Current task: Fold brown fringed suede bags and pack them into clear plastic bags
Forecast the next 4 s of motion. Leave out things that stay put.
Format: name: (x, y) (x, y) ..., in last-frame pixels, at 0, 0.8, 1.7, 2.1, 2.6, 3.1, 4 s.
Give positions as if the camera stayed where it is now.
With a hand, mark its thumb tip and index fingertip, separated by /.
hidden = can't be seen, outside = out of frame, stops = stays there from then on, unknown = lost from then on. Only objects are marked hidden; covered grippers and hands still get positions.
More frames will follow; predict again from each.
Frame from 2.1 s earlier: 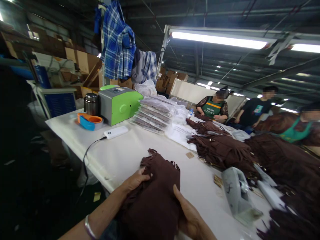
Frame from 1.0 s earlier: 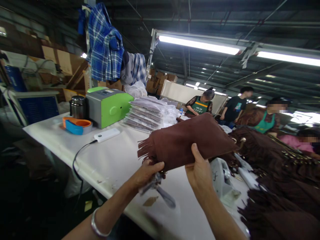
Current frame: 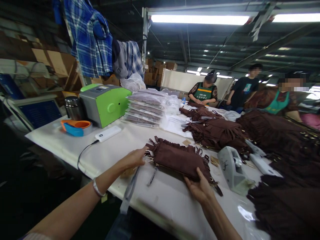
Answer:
left hand: (143, 163)/(150, 151) (134, 161)/(135, 164) (141, 152)/(142, 154) (138, 152)/(140, 153) (136, 159)/(136, 161) (151, 170)/(154, 165) (153, 163)/(152, 162)
right hand: (195, 170)/(194, 168) (169, 169)/(168, 163) (138, 174)/(131, 169) (150, 191)/(148, 195) (177, 183)/(175, 185) (168, 179)/(167, 170) (168, 171)/(159, 164)

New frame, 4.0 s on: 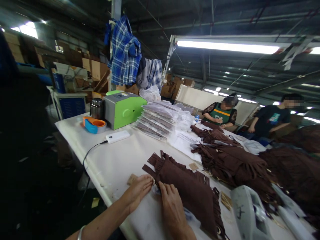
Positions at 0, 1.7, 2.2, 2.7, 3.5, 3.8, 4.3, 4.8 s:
brown fringed suede bag: (186, 190) (180, 180) (182, 180) (195, 192) (187, 190) (183, 191) stops
right hand: (167, 194)/(158, 183) (176, 189)/(169, 181) (177, 193)/(168, 183) (167, 196)/(160, 191) (208, 205)/(207, 195) (202, 205)/(202, 197) (198, 204)/(199, 196) (198, 204)/(199, 196)

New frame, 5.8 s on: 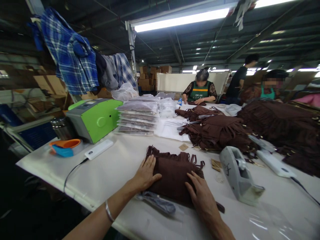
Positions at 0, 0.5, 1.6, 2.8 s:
left hand: (160, 173)/(156, 157) (152, 147)/(149, 147) (149, 142)/(149, 144) (150, 163)/(153, 155)
right hand: (188, 182)/(187, 174) (187, 183)/(187, 174) (187, 182)/(187, 174) (158, 158)/(154, 153)

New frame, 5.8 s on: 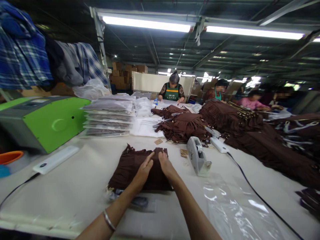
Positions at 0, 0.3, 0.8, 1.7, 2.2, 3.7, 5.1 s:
brown fringed suede bag: (142, 171) (142, 171) (141, 175) (140, 183) (137, 184) (140, 177) (137, 191)
left hand: (153, 162)/(155, 155) (144, 156)/(149, 152) (109, 166)/(110, 160) (116, 188)/(119, 175) (104, 188)/(106, 178) (122, 153)/(121, 154) (114, 175)/(119, 172)
right hand: (154, 157)/(156, 154) (143, 165)/(149, 157) unknown

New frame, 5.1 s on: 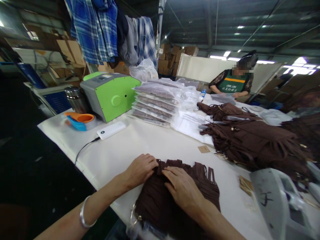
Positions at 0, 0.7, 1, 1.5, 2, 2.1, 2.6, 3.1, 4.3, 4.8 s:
brown fringed suede bag: (175, 203) (175, 203) (176, 204) (177, 202) (176, 202) (176, 202) (175, 201) (177, 198) (182, 198) (178, 209)
left hand: (153, 169)/(158, 168) (157, 169)/(160, 168) (149, 175)/(158, 174) (153, 170)/(155, 171) (155, 171)/(159, 169) (153, 174)/(157, 176) (160, 186)/(167, 168) (169, 152)/(162, 158) (175, 206)/(194, 202) (170, 176)/(178, 180)
right hand: (168, 180)/(161, 171) (163, 171)/(161, 174) (164, 176)/(162, 180) (163, 178)/(160, 174) (163, 170)/(162, 174) (163, 174)/(163, 179) (168, 182)/(165, 187) (220, 166)/(223, 173) (199, 216)/(186, 195) (198, 183)/(192, 180)

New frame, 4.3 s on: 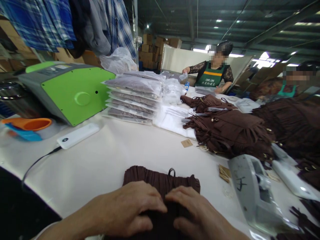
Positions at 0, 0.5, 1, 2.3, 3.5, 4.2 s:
brown fringed suede bag: (162, 203) (159, 215) (156, 210) (158, 205) (162, 209) (160, 205)
left hand: (148, 224)/(170, 214) (148, 183)/(157, 185) (130, 201)/(135, 199) (140, 190)/(140, 189) (158, 205)/(162, 189) (166, 214)/(175, 194)
right hand: (178, 224)/(164, 202) (177, 187)/(171, 184) (164, 215)/(158, 219) (147, 195)/(144, 196) (178, 169)/(174, 168) (199, 202)/(197, 208)

